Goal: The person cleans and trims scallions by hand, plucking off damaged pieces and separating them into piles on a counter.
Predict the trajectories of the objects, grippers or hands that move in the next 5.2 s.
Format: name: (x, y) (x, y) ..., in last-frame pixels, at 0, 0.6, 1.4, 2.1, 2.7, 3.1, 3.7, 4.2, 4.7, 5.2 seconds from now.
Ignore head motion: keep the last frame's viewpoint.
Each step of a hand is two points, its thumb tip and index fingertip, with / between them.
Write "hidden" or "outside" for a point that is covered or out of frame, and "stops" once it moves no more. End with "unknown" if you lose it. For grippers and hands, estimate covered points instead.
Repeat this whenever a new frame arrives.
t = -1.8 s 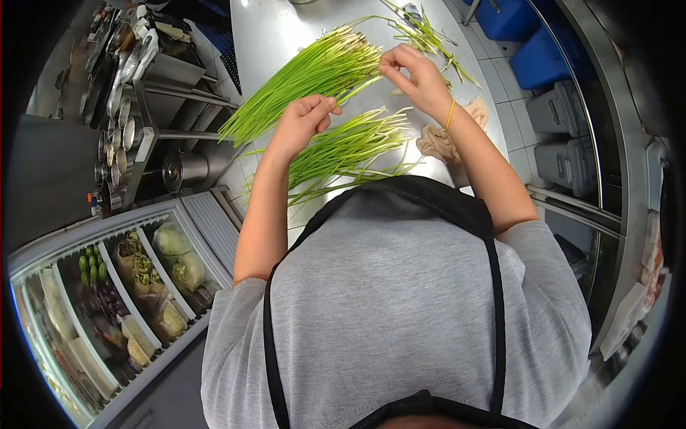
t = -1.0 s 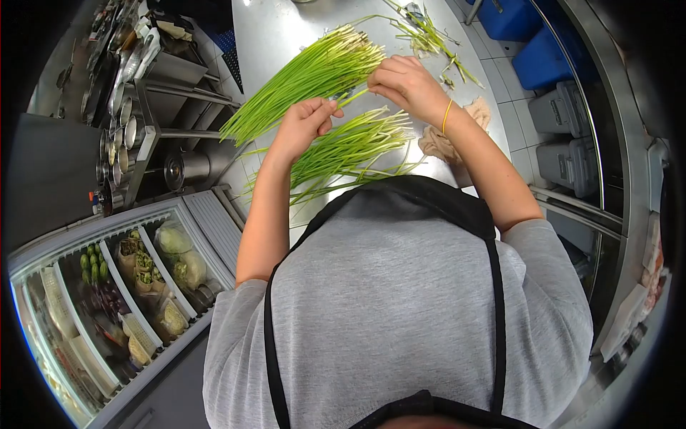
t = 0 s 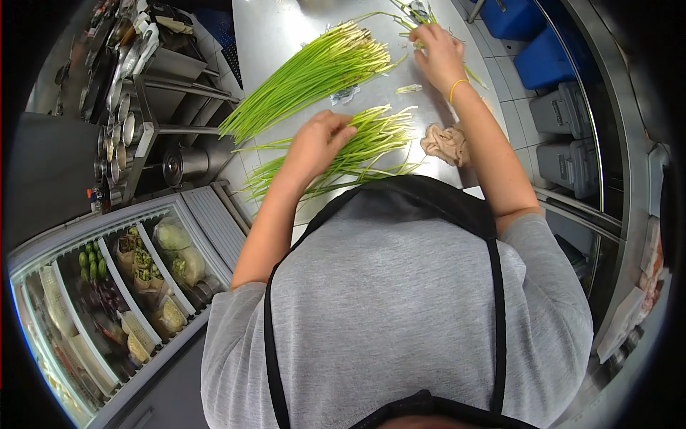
scallion: hidden (323, 71) (340, 81) (334, 81) (339, 81) (333, 85) (327, 85) (337, 87) (335, 97) (332, 131)
left hand: (352, 129)/(348, 125) (321, 73)/(321, 67) (345, 87)/(341, 85) (340, 86)/(335, 79) (343, 86)/(338, 79) (332, 89)/(327, 86) (328, 85)/(325, 91) (342, 83)/(346, 92) (338, 98)/(338, 103) (362, 142)/(352, 133)
right hand: (413, 45)/(415, 42) (372, 67)/(373, 65) (388, 78)/(385, 61) (393, 80)/(389, 60) (384, 83)/(382, 71) (417, 47)/(420, 45) (419, 39)/(421, 29) (354, 81)/(356, 78) (409, 40)/(411, 33) (379, 65)/(378, 59)

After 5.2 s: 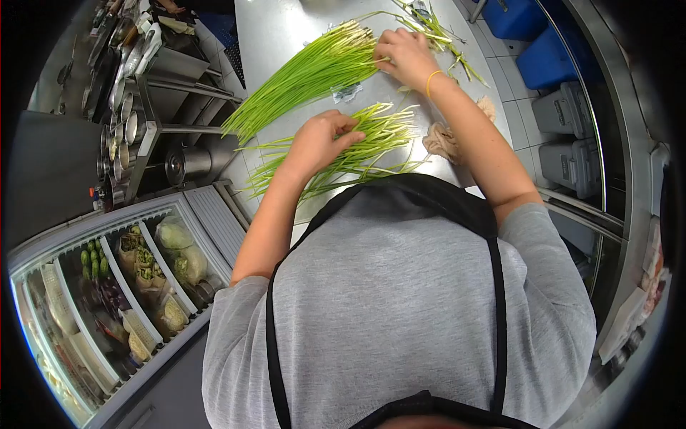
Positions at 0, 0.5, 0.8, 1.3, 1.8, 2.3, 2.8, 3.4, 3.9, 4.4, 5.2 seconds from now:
scallion: hidden hidden (346, 77) (333, 89) (332, 131) hidden hidden hidden hidden hidden hidden
scallion: hidden hidden hidden hidden hidden hidden (330, 97) (327, 91) (344, 83) (333, 91) (334, 98)
left hand: (363, 140)/(354, 131) (349, 72)/(343, 58) (354, 79)/(350, 77) (342, 88)/(337, 88) (357, 136)/(349, 130) (346, 76)/(340, 67) (327, 100)/(325, 102) (334, 98)/(329, 82) (346, 84)/(341, 84) (333, 87)/(333, 89) (343, 119)/(337, 108)
right hand: (381, 64)/(380, 58) (380, 70)/(382, 65) (379, 77)/(380, 69) (433, 39)/(434, 36) (403, 54)/(399, 51) (381, 70)/(383, 67) (402, 80)/(404, 76) (386, 70)/(386, 66) (379, 70)/(378, 60) (420, 51)/(425, 47) (402, 69)/(400, 66)

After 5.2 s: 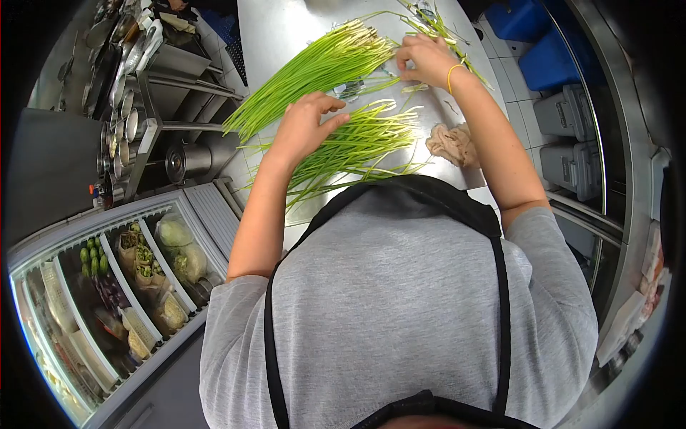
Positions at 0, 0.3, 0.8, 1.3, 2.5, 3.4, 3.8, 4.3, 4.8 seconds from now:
scallion: (338, 99) (355, 84) (350, 87) (351, 79) (341, 118) hidden hidden hidden hidden
left hand: (347, 119)/(341, 108) (371, 90)/(366, 71) (347, 91)/(349, 99) (349, 77)/(354, 83) (361, 121)/(353, 120) (325, 75)/(319, 70) (324, 93)/(319, 88) (321, 113)/(318, 107) (314, 110)/(310, 106)
right hand: (406, 70)/(404, 66) (411, 78)/(412, 75) (434, 43)/(433, 38) (421, 64)/(417, 61) (410, 41)/(412, 34) (383, 37)/(379, 25) (470, 57)/(469, 36) (447, 62)/(446, 41) (441, 53)/(440, 35)

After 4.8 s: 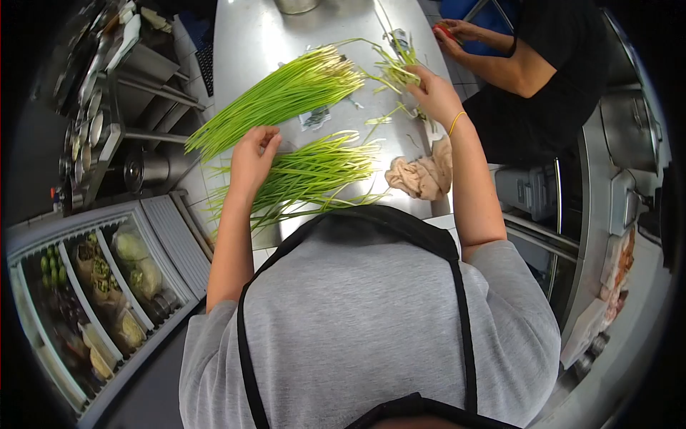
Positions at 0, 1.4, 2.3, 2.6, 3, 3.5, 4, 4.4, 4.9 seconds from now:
scallion: hidden (330, 90) (328, 134) (326, 134) (315, 129) (318, 122) (321, 124) (325, 115) (321, 114)
left hand: (279, 138)/(275, 133) (351, 95)/(347, 82) (343, 138)/(338, 137) (339, 136)/(335, 136) (320, 132)/(315, 133) (322, 126)/(317, 130) (324, 124)/(320, 128) (333, 112)/(330, 116) (322, 115)/(321, 120)
right hand: (409, 88)/(411, 69) (407, 88)/(413, 85) (369, 132)/(373, 123) (369, 124)/(372, 119) (402, 86)/(407, 83) (392, 84)/(399, 79) (347, 122)/(345, 112) (351, 110)/(351, 103) (402, 68)/(406, 61)

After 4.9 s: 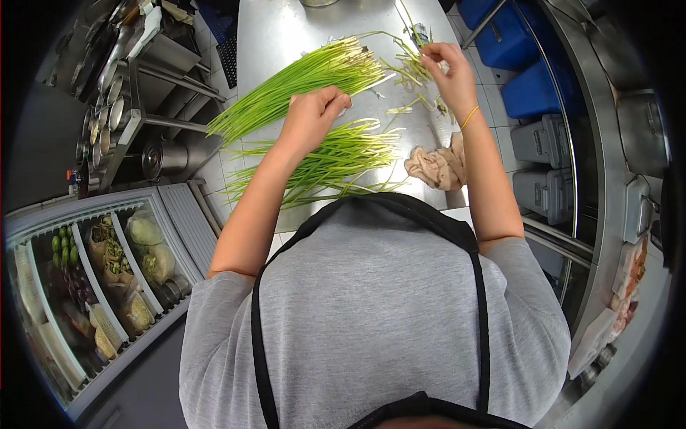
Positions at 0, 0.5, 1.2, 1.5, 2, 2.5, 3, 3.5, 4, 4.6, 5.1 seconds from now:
scallion: (343, 99) (333, 145) hidden hidden hidden hidden hidden hidden hidden hidden hidden
scallion: hidden hidden hidden (349, 68) (361, 79) (288, 73) (316, 143) hidden hidden hidden hidden
scallion: hidden hidden hidden hidden hidden hidden hidden hidden (337, 97) (297, 117) (301, 113)
left hand: (345, 100)/(344, 106) (343, 154)/(336, 144) (336, 74)/(333, 58) (366, 71)/(365, 64) (383, 83)/(377, 79) (327, 65)/(321, 65) (336, 144)/(332, 138) (333, 85)/(330, 62) (349, 94)/(342, 95) (300, 113)/(302, 120) (312, 118)/(315, 119)
right hand: (422, 58)/(426, 52) (400, 60)/(397, 54) (387, 59)/(387, 57) (419, 66)/(421, 64) (406, 83)/(408, 74) (439, 44)/(439, 38) (380, 63)/(380, 58) (380, 77)/(383, 71) (370, 98)/(371, 90) (415, 58)/(427, 55) (426, 86)/(422, 75)

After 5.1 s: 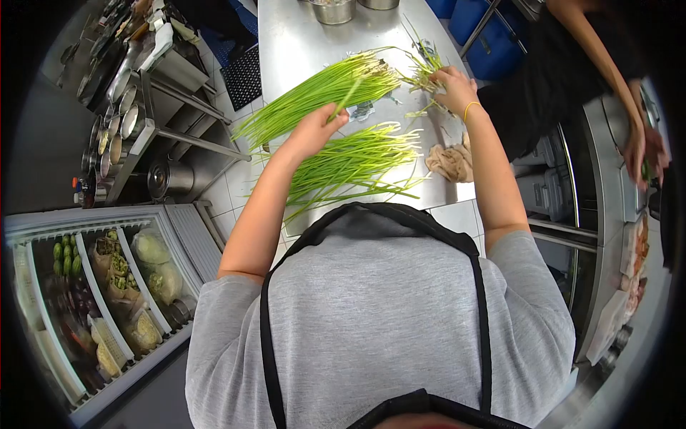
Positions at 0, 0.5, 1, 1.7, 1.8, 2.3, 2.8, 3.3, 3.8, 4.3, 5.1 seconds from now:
scallion: hidden hidden hidden hidden hidden hidden (342, 89) (359, 95) (352, 96) (361, 102) (366, 102)
left hand: (346, 117)/(346, 119) (360, 97)/(361, 91) (355, 90)/(352, 82) (344, 84)/(339, 85) (347, 84)/(342, 85) (352, 89)/(348, 85) (344, 83)/(340, 84) (364, 95)/(359, 94) (357, 94)/(354, 95) (365, 92)/(365, 100) (373, 92)/(370, 104)
right hand: (437, 91)/(433, 82) (396, 86)/(392, 84) (424, 74)/(421, 65) (397, 78)/(394, 66) (384, 76)/(385, 64) (384, 75)/(387, 71) (386, 96)/(386, 91) (390, 93)/(391, 89) (428, 70)/(429, 70) (409, 76)/(410, 66) (409, 88)/(413, 81)

